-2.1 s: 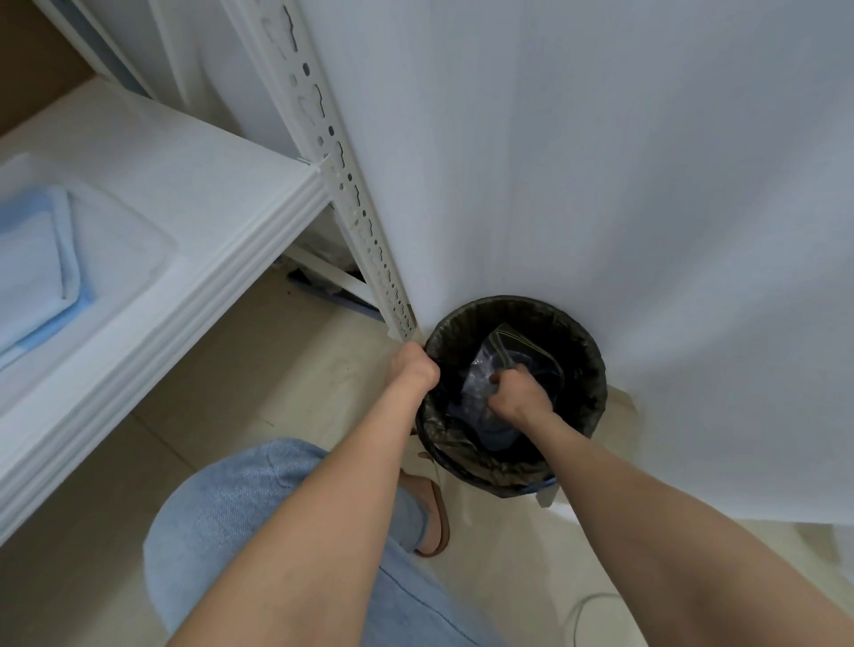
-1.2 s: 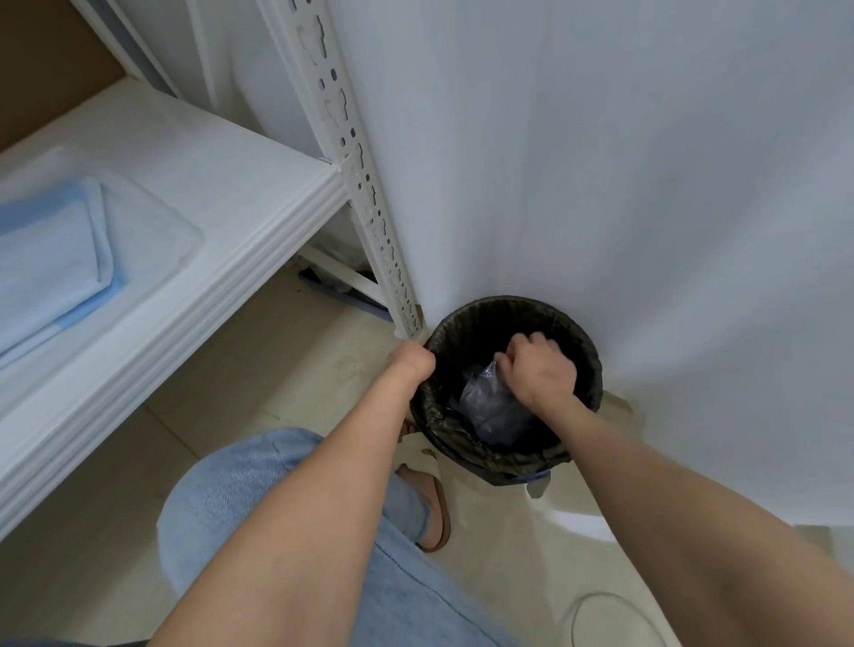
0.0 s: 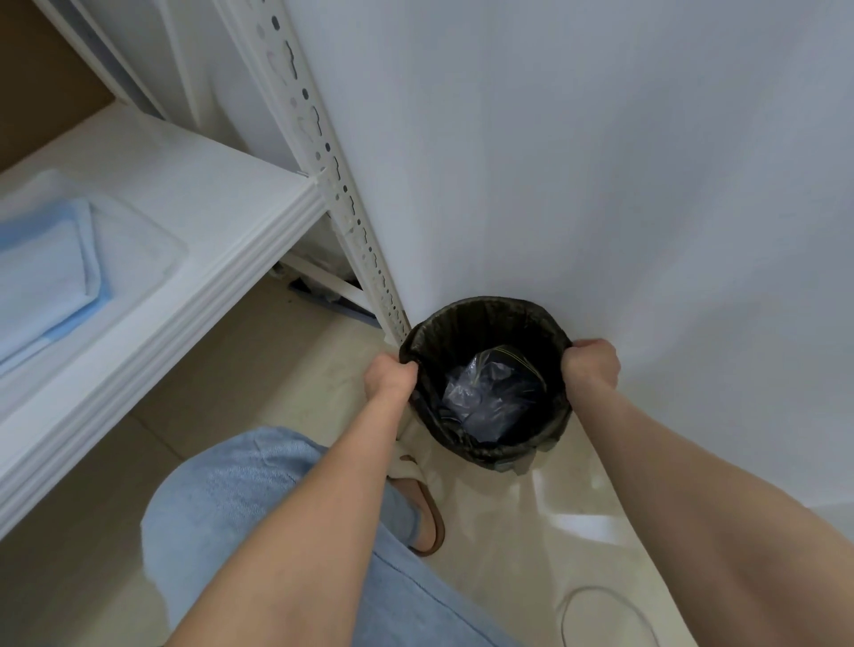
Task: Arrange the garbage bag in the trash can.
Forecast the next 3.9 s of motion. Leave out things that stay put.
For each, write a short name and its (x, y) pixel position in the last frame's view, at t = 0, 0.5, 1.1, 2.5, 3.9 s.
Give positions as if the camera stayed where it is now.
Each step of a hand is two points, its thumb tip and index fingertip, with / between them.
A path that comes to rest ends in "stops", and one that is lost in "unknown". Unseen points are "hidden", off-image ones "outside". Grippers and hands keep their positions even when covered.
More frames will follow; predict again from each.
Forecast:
black drawstring garbage bag: (487, 382) (496, 379) (479, 368) (456, 349) (447, 345)
left hand: (410, 365)/(413, 373) (435, 335)/(435, 327) (361, 350)/(371, 326) (397, 362)/(390, 355) (364, 341)/(365, 331)
right hand: (578, 362)/(578, 352) (551, 335)/(556, 335) (582, 318)/(567, 289) (520, 364)/(552, 347) (499, 284)/(499, 295)

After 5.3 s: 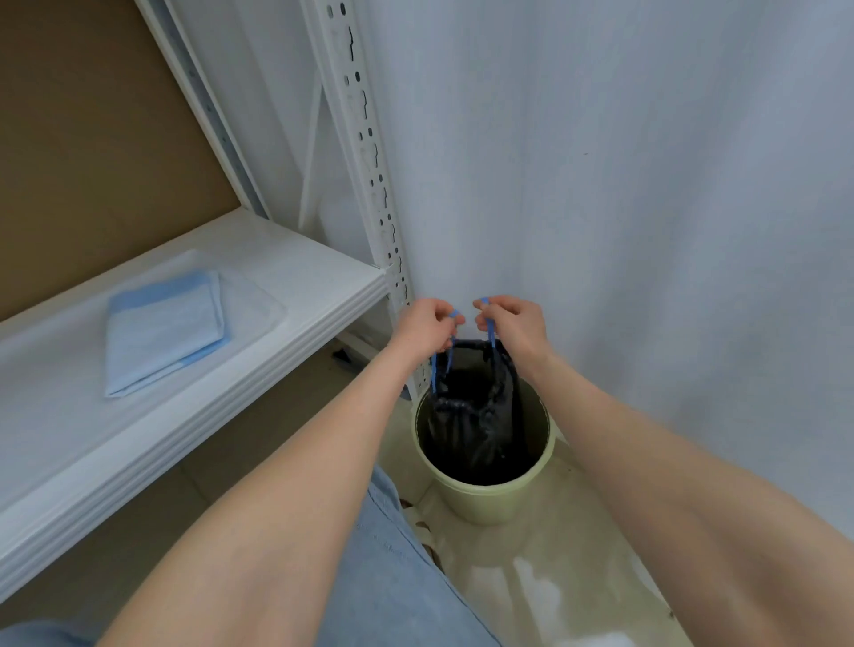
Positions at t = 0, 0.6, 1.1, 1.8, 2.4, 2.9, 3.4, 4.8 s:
black drawstring garbage bag: (475, 411) (478, 420) (489, 418) (492, 423) (484, 420) (478, 420) (480, 422) (473, 419)
left hand: (444, 318)/(460, 320) (457, 308)/(474, 299) (496, 366)/(493, 350) (487, 386)/(493, 386) (465, 318)/(474, 313) (454, 319)/(465, 329) (457, 349)/(465, 323) (389, 381)/(397, 372)
right hand: (485, 314)/(475, 308) (442, 345)/(443, 339) (467, 301)/(455, 323) (491, 283)/(479, 303) (473, 313)/(465, 335) (475, 320)/(463, 330) (486, 347)/(475, 338) (554, 377)/(555, 370)

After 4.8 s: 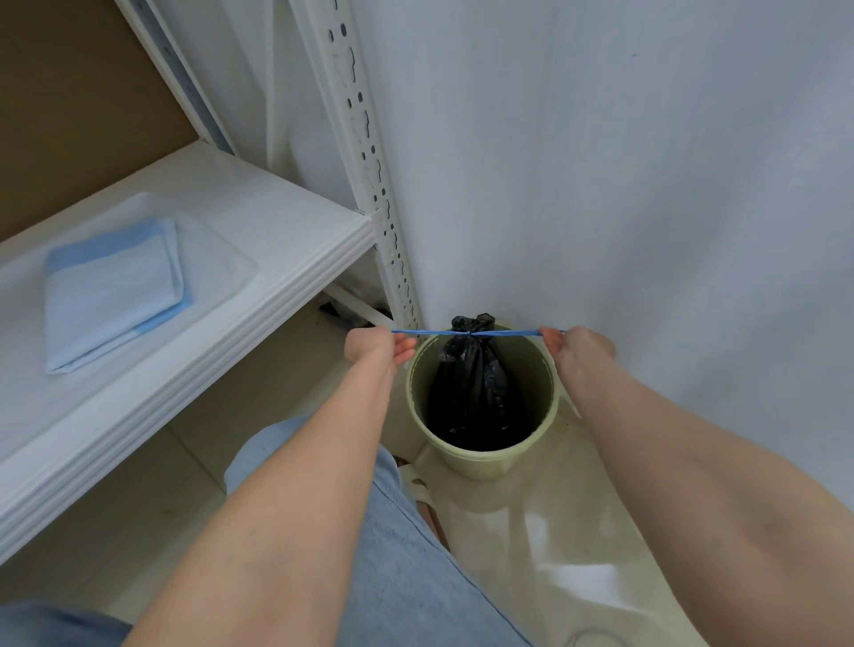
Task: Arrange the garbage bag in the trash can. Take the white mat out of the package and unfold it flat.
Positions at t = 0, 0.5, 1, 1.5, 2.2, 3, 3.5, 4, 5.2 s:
white mat with blue border: (113, 291) (113, 291) (113, 291) (113, 291) (113, 291) (113, 291) (113, 291) (103, 297) (86, 309)
left hand: (380, 344)/(388, 335) (446, 319)/(443, 334) (442, 346)/(455, 336) (456, 346)/(457, 343) (381, 304)/(373, 294) (13, 318)/(21, 295) (64, 393)/(19, 381) (56, 375)/outside (105, 352)/(34, 317)
right hand: (561, 337)/(564, 330) (502, 326)/(514, 339) (506, 329)/(504, 333) (488, 341)/(489, 336) (424, 273)/(455, 245) (41, 293)/(53, 257) (36, 371)/(40, 336) (5, 356)/(23, 347) (110, 269)/(120, 252)

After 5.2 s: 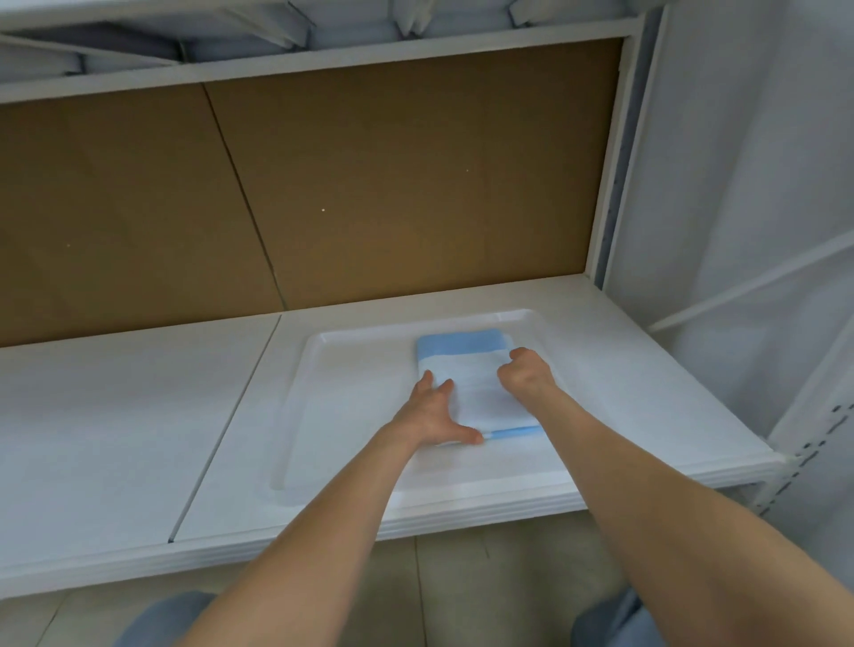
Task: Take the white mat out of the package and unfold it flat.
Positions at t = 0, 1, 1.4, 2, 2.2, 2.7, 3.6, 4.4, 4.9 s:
white mat with blue border: (472, 383) (467, 379) (464, 372) (417, 370) (415, 376) (422, 377) (426, 361) (443, 381) (451, 422)
left hand: (482, 435)/(448, 375) (469, 415)/(440, 391) (417, 380)/(427, 387) (374, 376)/(375, 371) (349, 379)/(351, 378) (357, 407)/(337, 406) (372, 362)/(382, 349) (372, 376)/(388, 380) (382, 396)/(355, 398)
right hand: (510, 368)/(515, 354) (500, 364)/(505, 361) (503, 355)/(517, 358) (438, 408)/(468, 377) (437, 429)/(447, 384) (491, 393)/(463, 398) (466, 323)/(477, 344) (542, 387)/(551, 375) (506, 358)/(530, 353)

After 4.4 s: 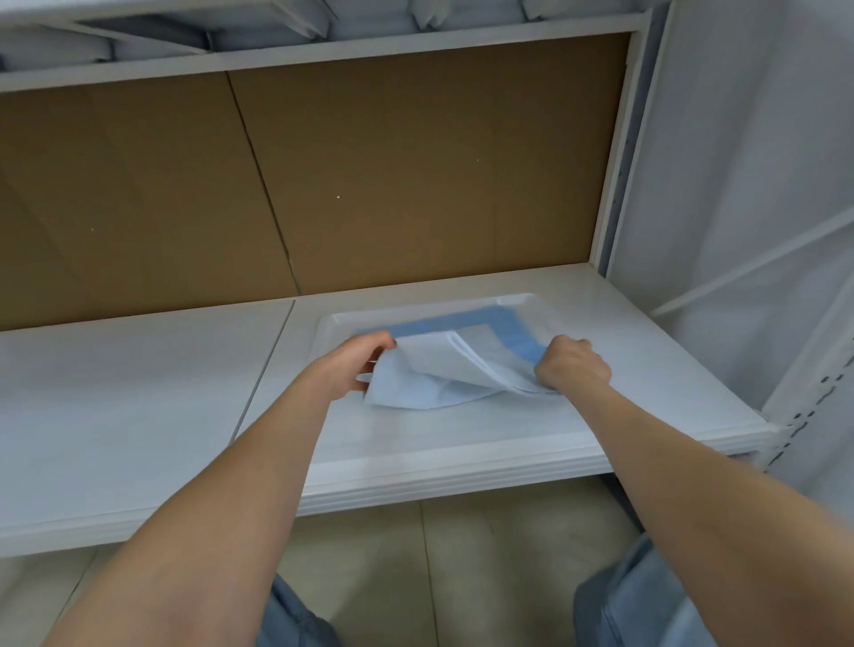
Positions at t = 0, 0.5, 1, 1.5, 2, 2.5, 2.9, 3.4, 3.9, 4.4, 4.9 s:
white mat with blue border: (456, 358) (463, 397) (464, 353) (474, 367) (469, 350) (466, 340) (461, 364) (465, 368) (469, 368) (476, 368) (427, 369)
left hand: (392, 350)/(406, 354) (399, 371)/(372, 374) (389, 323)/(404, 299) (412, 343)/(388, 329) (406, 326)/(388, 303) (401, 355)/(392, 328) (434, 383)/(423, 360) (583, 417)/(561, 377) (545, 388)/(550, 401) (497, 367)/(485, 361) (293, 367)/(311, 362)
right hand: (551, 363)/(559, 353) (516, 337)/(539, 333) (538, 320)/(536, 326) (542, 316)/(569, 331) (553, 314)/(555, 311) (555, 348)/(559, 330) (570, 368)/(570, 369) (566, 362)/(577, 375) (591, 350)/(589, 370) (511, 381)/(539, 367) (515, 383)/(540, 373)

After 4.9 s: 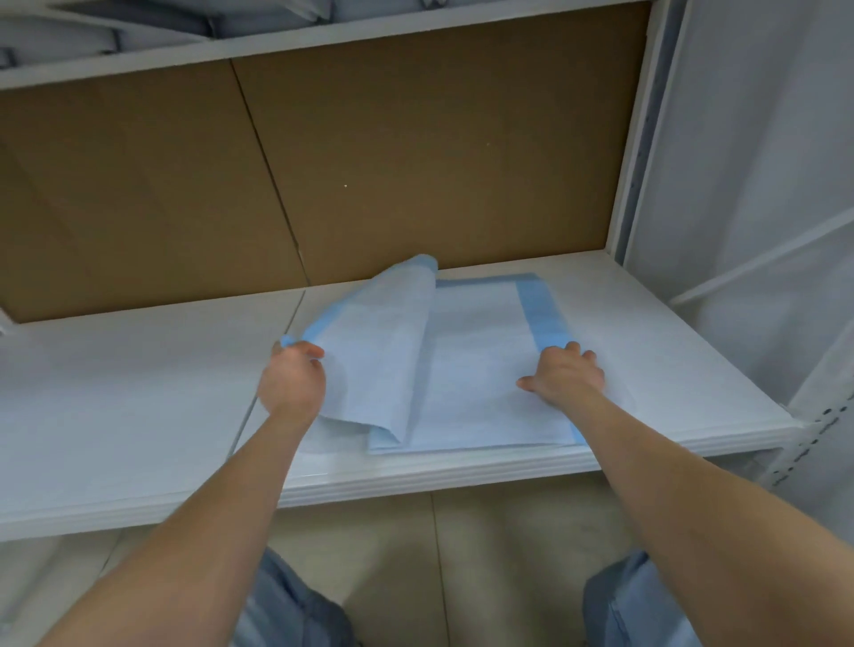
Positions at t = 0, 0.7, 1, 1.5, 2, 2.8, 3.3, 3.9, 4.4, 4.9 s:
white mat with blue border: (432, 360) (396, 365) (420, 364) (425, 368) (422, 373) (427, 372) (429, 369) (437, 363) (430, 366) (432, 368)
left hand: (298, 358)/(316, 353) (400, 382)/(396, 358) (442, 395)/(435, 366) (445, 394)/(434, 372) (480, 394)/(473, 365) (432, 460)/(433, 398) (444, 385)/(441, 386) (382, 369)/(360, 348) (383, 389)/(360, 383) (381, 450)/(378, 435)
right hand: (523, 375)/(550, 364) (557, 368)/(560, 353) (600, 354)/(606, 338) (595, 363)/(602, 350) (591, 364)/(594, 339) (495, 449)/(483, 391) (498, 384)/(513, 376) (486, 362)/(496, 331) (504, 382)/(516, 371) (526, 424)/(526, 408)

